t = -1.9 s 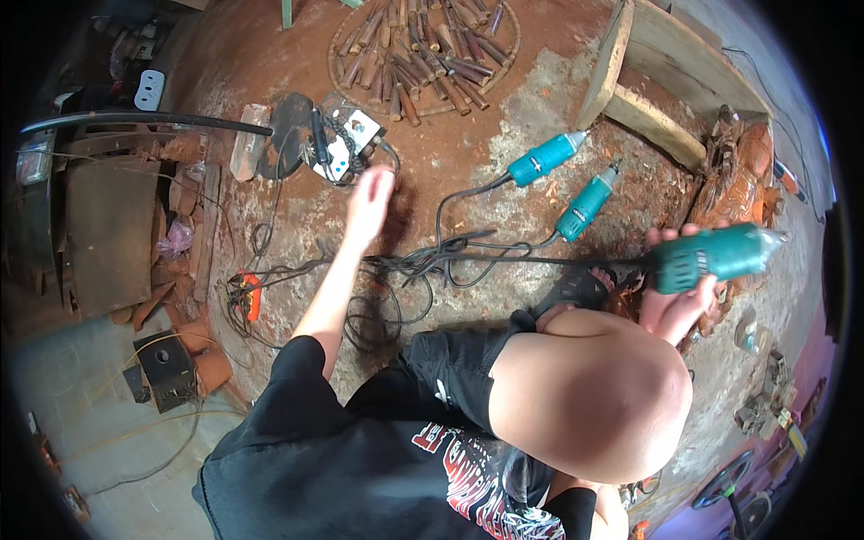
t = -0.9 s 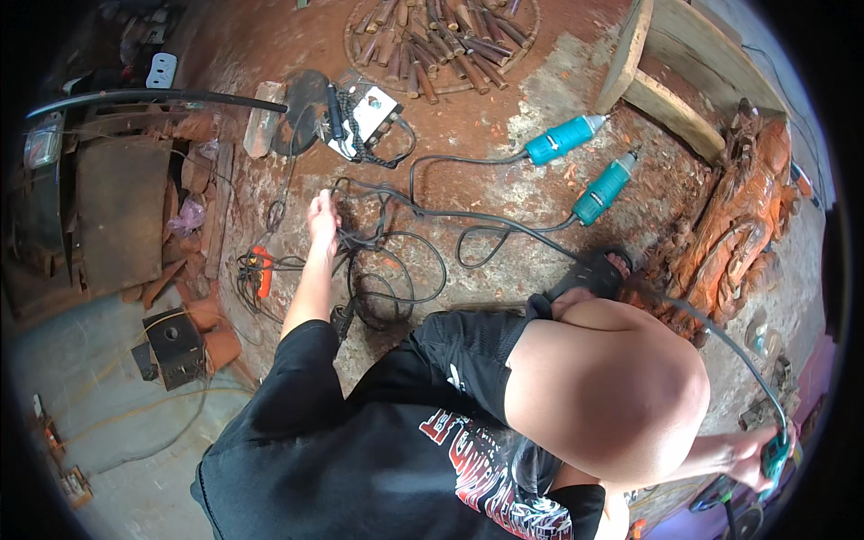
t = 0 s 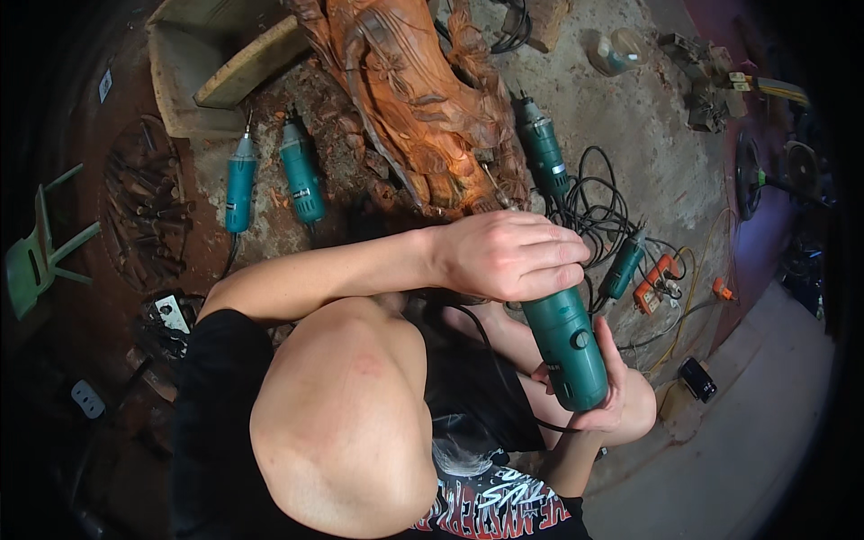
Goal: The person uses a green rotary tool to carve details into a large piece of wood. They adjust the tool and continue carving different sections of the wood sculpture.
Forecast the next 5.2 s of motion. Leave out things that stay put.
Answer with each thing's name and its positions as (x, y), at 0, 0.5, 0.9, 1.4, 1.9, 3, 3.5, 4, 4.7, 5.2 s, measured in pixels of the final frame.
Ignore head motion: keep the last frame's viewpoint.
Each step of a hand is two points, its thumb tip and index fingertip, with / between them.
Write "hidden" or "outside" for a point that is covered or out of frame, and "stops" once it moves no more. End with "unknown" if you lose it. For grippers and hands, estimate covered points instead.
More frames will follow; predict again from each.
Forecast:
large green rotary tool: (560, 331) (577, 277) (585, 272) (587, 273) (631, 167) (643, 176) (559, 220) (538, 220) (511, 245) (488, 250)
small metal wrench: hidden hidden hidden hidden hidden (149, 312) (127, 254) (239, 233) (633, 218) (592, 193)
left hand: (553, 280)/(574, 270) (568, 241)/(586, 231) (572, 240)/(591, 232) (588, 256)/(583, 258) (149, 350)/(149, 350) (156, 315)/(159, 312) (139, 272)/(125, 258) (556, 170)/(593, 179) (561, 216)/(560, 196) (533, 174)/(527, 164)
right hand: (566, 431)/(581, 316) (568, 323)/(600, 256) (578, 323)/(605, 256) (597, 307)/(604, 278) (574, 246)/(582, 224) (595, 256)/(607, 227) (514, 295)/(541, 222) (494, 258)/(577, 210) (630, 232)/(619, 214) (596, 226)/(601, 203)

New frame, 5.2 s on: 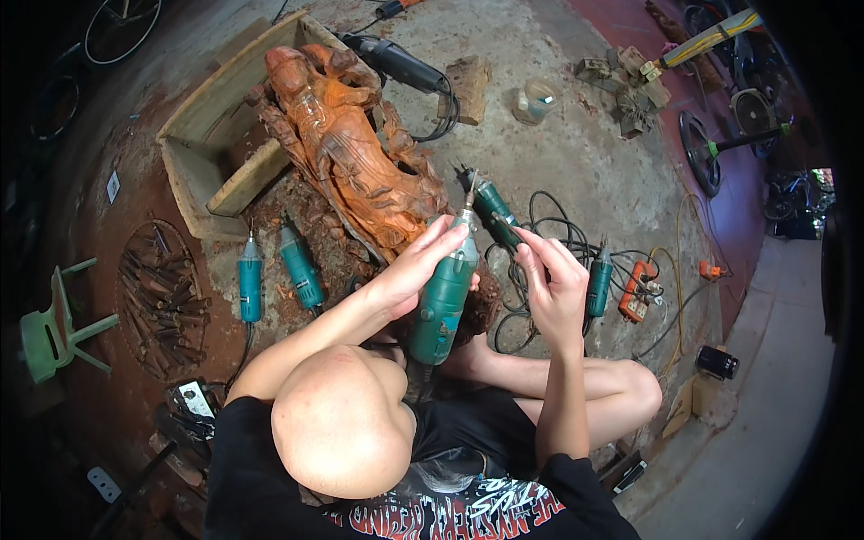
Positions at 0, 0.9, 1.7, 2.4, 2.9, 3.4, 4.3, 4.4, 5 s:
large green rotary tool: (447, 294) (448, 308) (446, 310) (452, 330) (464, 317) (454, 322) (443, 334) (443, 327) (444, 326)
small metal wrench: (510, 225) (527, 233) (500, 236) (507, 240) (552, 208) (516, 204) (512, 262) (527, 256) (513, 213)
left hand: (461, 227)/(464, 222) (487, 254)/(482, 261) (485, 257)/(479, 269) (500, 276)/(490, 300) (507, 263)/(501, 272) (497, 270)/(500, 279) (490, 283)/(481, 297) (487, 279)/(480, 293) (493, 268)/(490, 284)
right hand: (521, 249)/(519, 230) (535, 245)/(536, 232) (522, 257)/(516, 236) (502, 235)/(508, 264) (556, 208)/(541, 204) (500, 233)/(499, 189) (521, 280)/(514, 265) (528, 276)/(522, 260) (488, 231)/(479, 207)

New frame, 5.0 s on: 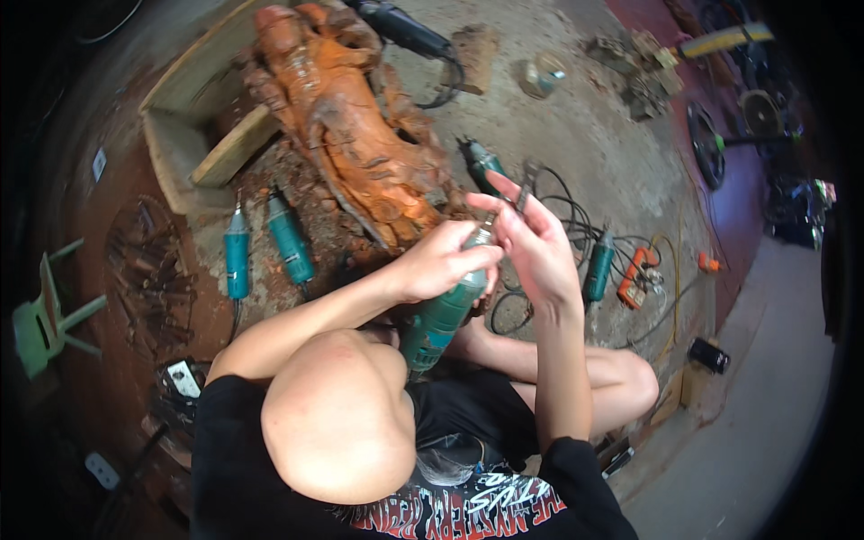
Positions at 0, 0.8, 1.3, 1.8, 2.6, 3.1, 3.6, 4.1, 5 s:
large green rotary tool: (444, 310) (456, 307) (449, 300) (449, 303) (450, 269) (425, 232) (557, 258) (592, 288) (539, 279)
small metal wrench: (525, 192) (547, 218) (515, 208) (504, 206) (551, 165) hidden hidden hidden hidden
left hand: (501, 250)/(496, 267) (506, 257)/(500, 272) (484, 223)/(484, 237) (490, 231)/(481, 252) (471, 177)/(482, 192) (401, 126)/(413, 139) (167, 373)/(155, 374) (130, 337)/(117, 334) (516, 252)/(531, 244)
right hand: (497, 210)/(487, 183) (500, 215)/(485, 210) (534, 224)/(522, 201) (513, 208)/(509, 208) (562, 183)/(556, 172) (410, 300)/(441, 238) (418, 349)/(423, 318) (591, 339)/(572, 280) (543, 349)/(561, 261)

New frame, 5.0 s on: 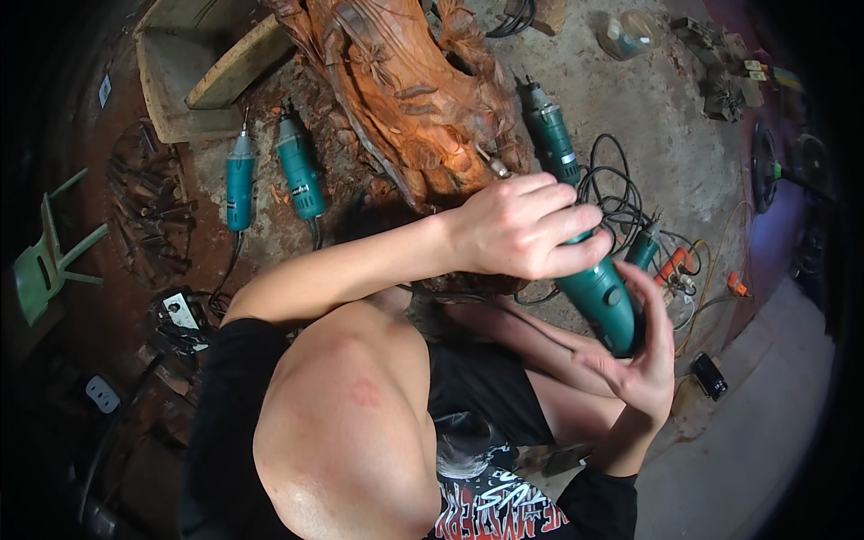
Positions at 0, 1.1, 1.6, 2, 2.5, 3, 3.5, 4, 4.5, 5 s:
large green rotary tool: (590, 281) (590, 231) (591, 242) (596, 231) (591, 232) (591, 239) (588, 244) (590, 242) (588, 242) (517, 316)
left hand: (571, 240)/(592, 238) (574, 196)/(595, 187) (578, 204)/(599, 197) (576, 196)/(598, 186) (573, 201)/(597, 194) (573, 206)/(597, 199) (576, 212)/(600, 207) (571, 208)/(597, 195) (572, 207)/(597, 194) (539, 265)/(548, 266)
right hand: (572, 362)/(618, 262) (596, 279)/(627, 209) (595, 283)/(627, 217) (600, 275)/(630, 207) (594, 278)/(625, 211) (589, 282)/(622, 215) (583, 288)/(623, 224) (589, 285)/(622, 214) (585, 289)/(628, 218) (493, 406)/(540, 332)

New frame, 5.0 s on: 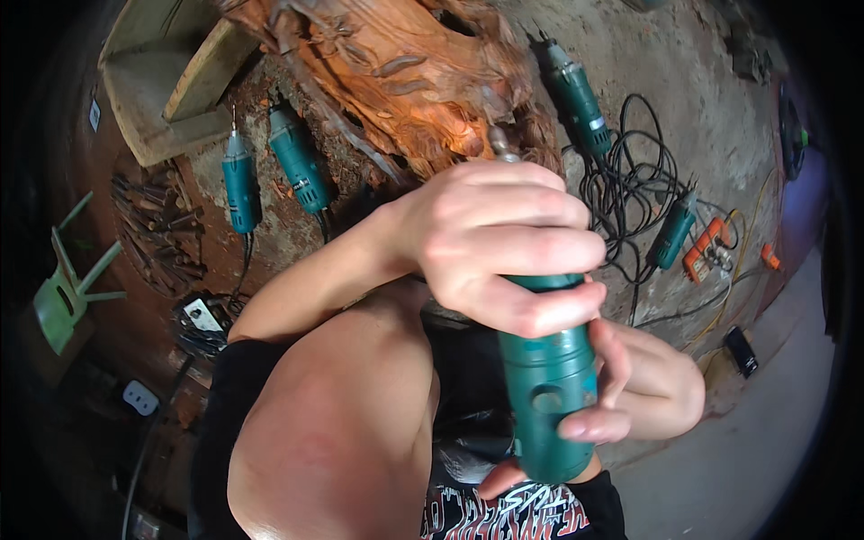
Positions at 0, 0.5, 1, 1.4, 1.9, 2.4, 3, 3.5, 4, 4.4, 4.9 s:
large green rotary tool: (544, 344) (517, 319) (516, 318) (517, 320) (510, 320) (517, 324) (656, 240) (658, 233) stops
left hand: (572, 276)/(583, 286) (566, 254)/(564, 249) (568, 263)/(563, 247) (563, 233)/(560, 248) (563, 256)/(559, 246) (564, 256)/(567, 254) (632, 185)/(665, 184) (633, 174)/(665, 172) (634, 172)/(662, 172) stops
right hand: (514, 442)/(571, 362) (463, 436)/(498, 420) (455, 427)/(497, 421) (472, 416)/(517, 424) (459, 421)/(492, 420) (492, 419)/(531, 387) (649, 294)/(698, 216) (655, 290)/(702, 201) (657, 284)/(702, 198) stops

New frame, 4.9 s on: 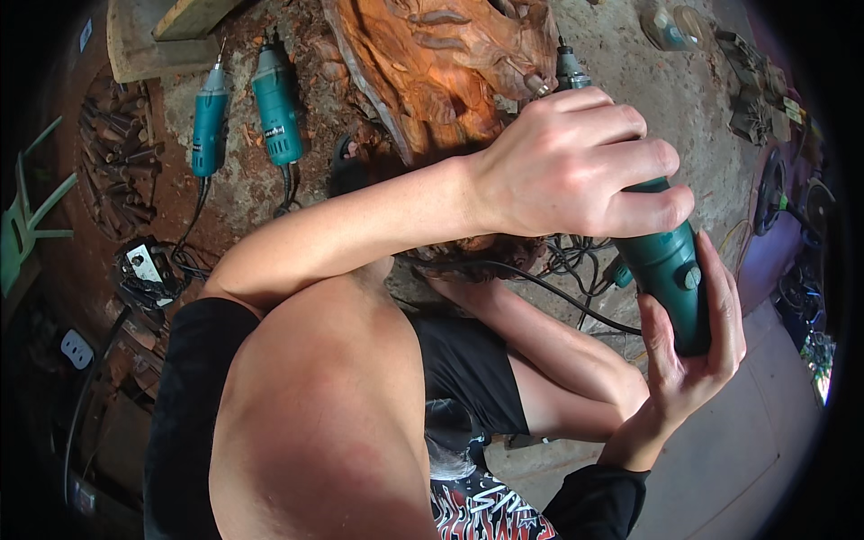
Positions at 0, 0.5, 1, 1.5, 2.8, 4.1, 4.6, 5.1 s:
large green rotary tool: (656, 247) (657, 248) (654, 246) (650, 240) (650, 242) (649, 257) (646, 279) (589, 321)
left hand: (642, 190)/(665, 199) (642, 190)/(665, 200) (637, 187)/(661, 196) (632, 188)/(661, 193) (633, 189)/(658, 193) (634, 199)/(657, 207) (638, 223)/(659, 226) (617, 263)/(637, 257)
right hand: (642, 295)/(699, 233) (641, 298)/(698, 236) (636, 294)/(695, 231) (636, 291)/(693, 223) (638, 292)/(696, 225) (635, 307)/(694, 244) (642, 370)/(694, 278) (527, 426)/(609, 398)

